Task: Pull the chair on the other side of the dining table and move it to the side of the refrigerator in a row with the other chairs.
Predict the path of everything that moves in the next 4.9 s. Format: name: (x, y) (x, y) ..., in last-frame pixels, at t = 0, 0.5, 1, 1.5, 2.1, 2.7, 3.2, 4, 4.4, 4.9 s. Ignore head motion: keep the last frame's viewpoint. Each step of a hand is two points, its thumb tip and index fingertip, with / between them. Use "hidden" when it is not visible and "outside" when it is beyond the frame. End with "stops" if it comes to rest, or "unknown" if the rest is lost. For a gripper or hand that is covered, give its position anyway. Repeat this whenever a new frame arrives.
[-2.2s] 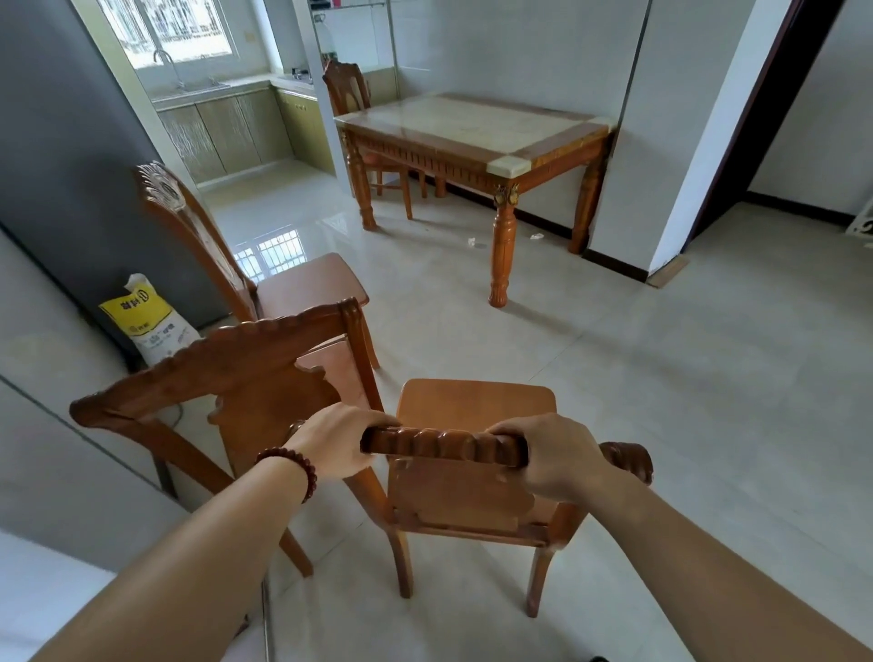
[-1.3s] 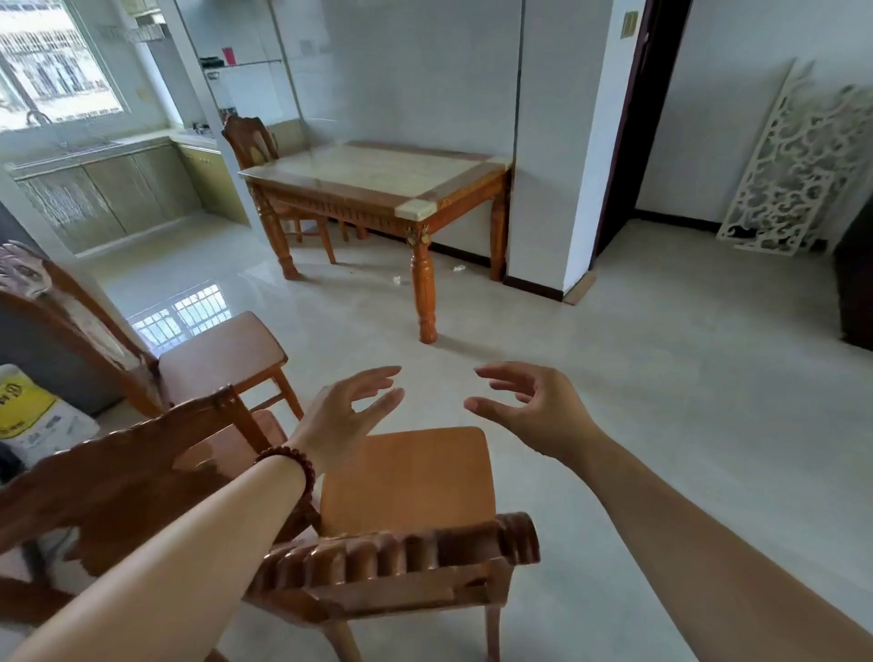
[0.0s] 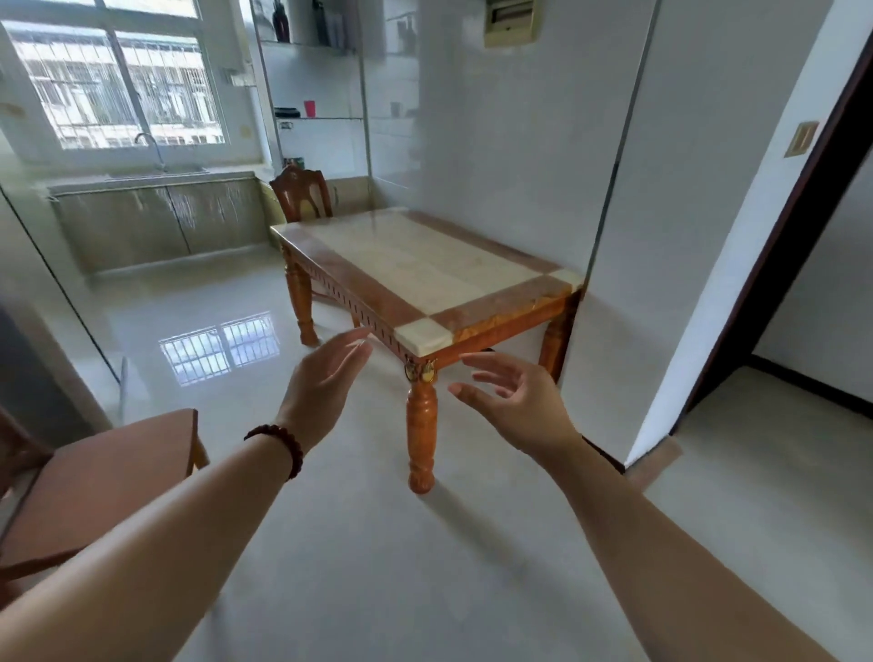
left hand: (366, 343)/(374, 329) (347, 228)/(349, 228) (279, 197)/(279, 199) (233, 169)/(233, 172) (214, 152)/(215, 153) (226, 136)/(230, 136) (262, 136)/(268, 137) (287, 138)/(295, 140) (287, 145)/(297, 150) (286, 149)/(289, 151)
right hand: (447, 384)/(456, 359) (388, 236)/(390, 229) (317, 199)/(318, 197) (271, 169)/(273, 166) (238, 153)/(241, 152) (245, 142)/(251, 141) (272, 143)/(279, 142) (287, 145)/(295, 145) (285, 152)/(292, 153) (277, 151)/(284, 152)

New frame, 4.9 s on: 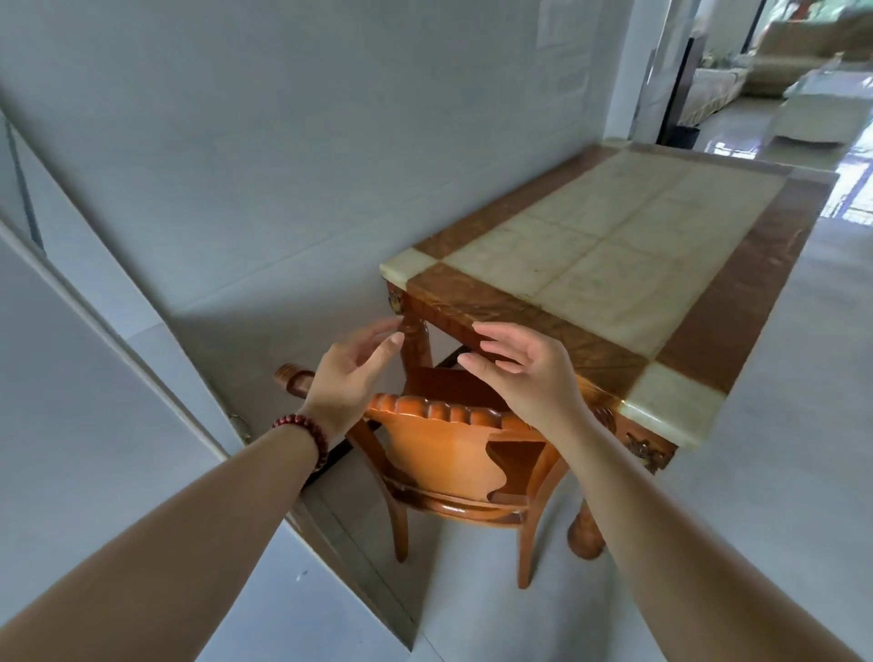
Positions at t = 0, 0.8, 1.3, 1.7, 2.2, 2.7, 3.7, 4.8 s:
carved wooden dining chair: (450, 457) (448, 470) (448, 465) (449, 463) (508, 492) (576, 557) outside outside
left hand: (402, 328)/(410, 321) (413, 452)/(421, 393) (382, 407)/(391, 389) (388, 406)/(387, 409) (451, 447)/(462, 454) (562, 548)/(568, 555) outside outside
right hand: (463, 354)/(471, 322) (436, 445)/(450, 395) (447, 422)/(456, 404) (453, 421)/(462, 404) (539, 454)/(544, 431) (659, 541)/(644, 497) outside outside

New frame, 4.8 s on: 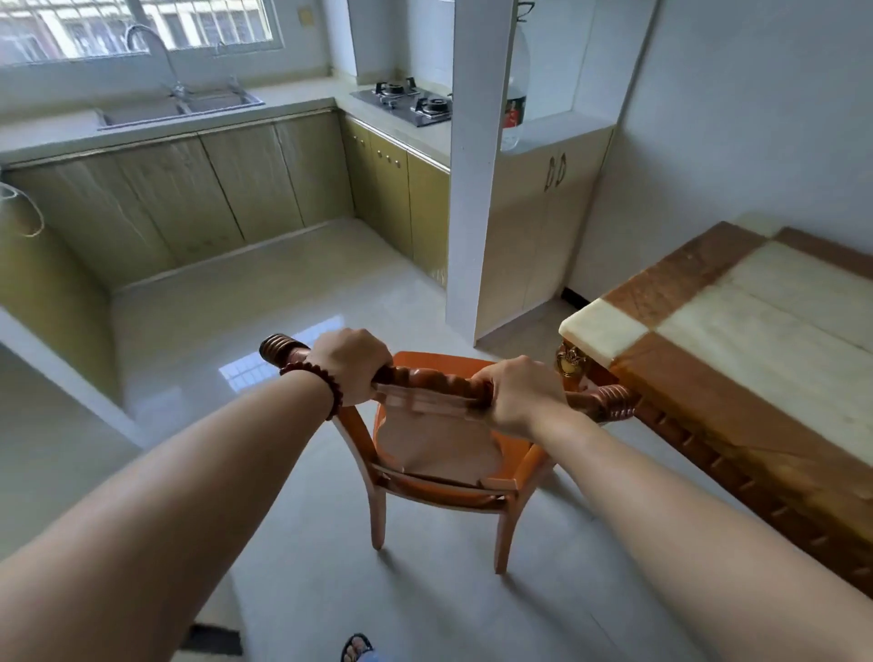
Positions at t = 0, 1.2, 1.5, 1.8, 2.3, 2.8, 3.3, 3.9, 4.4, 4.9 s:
carved wooden dining chair: (443, 444) outside outside outside outside outside outside hidden hidden hidden
left hand: (378, 375)/(375, 379) outside outside outside outside unknown
right hand: (460, 400)/(463, 394) outside outside outside outside unknown

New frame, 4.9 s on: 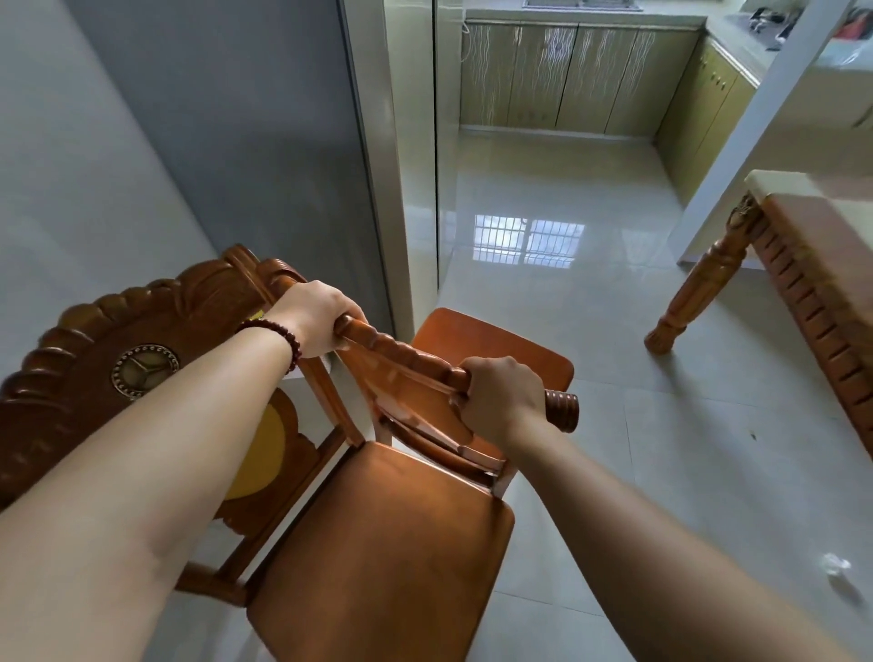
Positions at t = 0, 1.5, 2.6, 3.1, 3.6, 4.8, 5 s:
carved wooden dining chair: (311, 512) (311, 512) (258, 466) (259, 471) (179, 517) (134, 510) (127, 511)
left hand: (357, 333)/(368, 323) (165, 357)/(158, 294) (83, 409)/(22, 378) (84, 408)/(20, 392) outside outside outside
right hand: (454, 383)/(458, 386) (210, 342)/(213, 299) (137, 339)/(128, 288) (158, 352)/(144, 290) (14, 399)/outside outside outside

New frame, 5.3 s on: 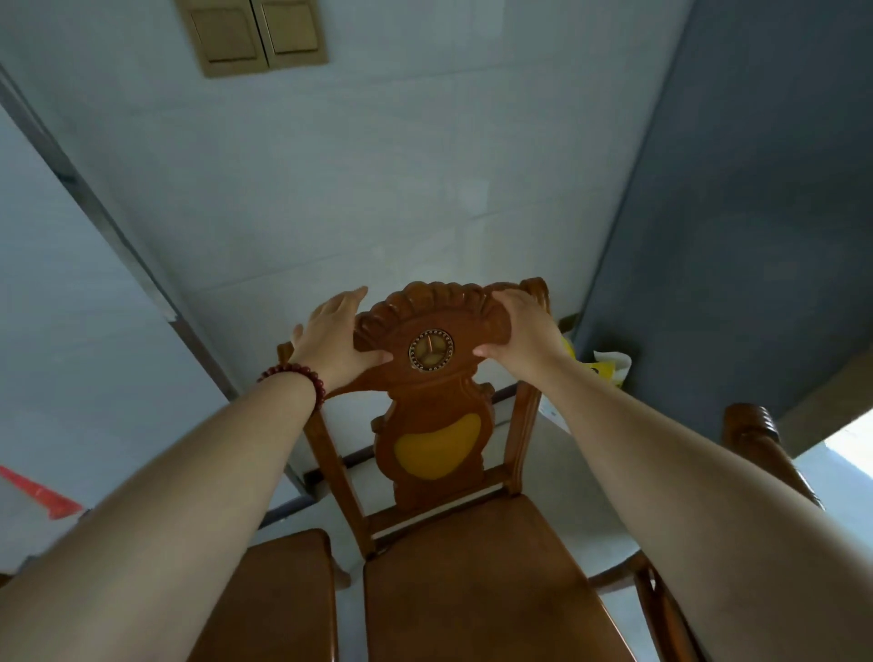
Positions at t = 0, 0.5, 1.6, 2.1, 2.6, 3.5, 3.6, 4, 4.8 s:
carved wooden dining chair: (666, 607) (666, 607) (666, 607) (666, 607) (666, 607) outside outside outside (662, 537)
left hand: (395, 348)/(361, 282) (480, 377)/(471, 287) outside outside (818, 576)/outside (840, 589)/outside (846, 589)/outside (822, 575)/(840, 589) (614, 427)/(609, 439)
right hand: (469, 346)/(491, 289) (585, 377)/(630, 303) outside outside outside outside outside outside (712, 539)/(731, 547)

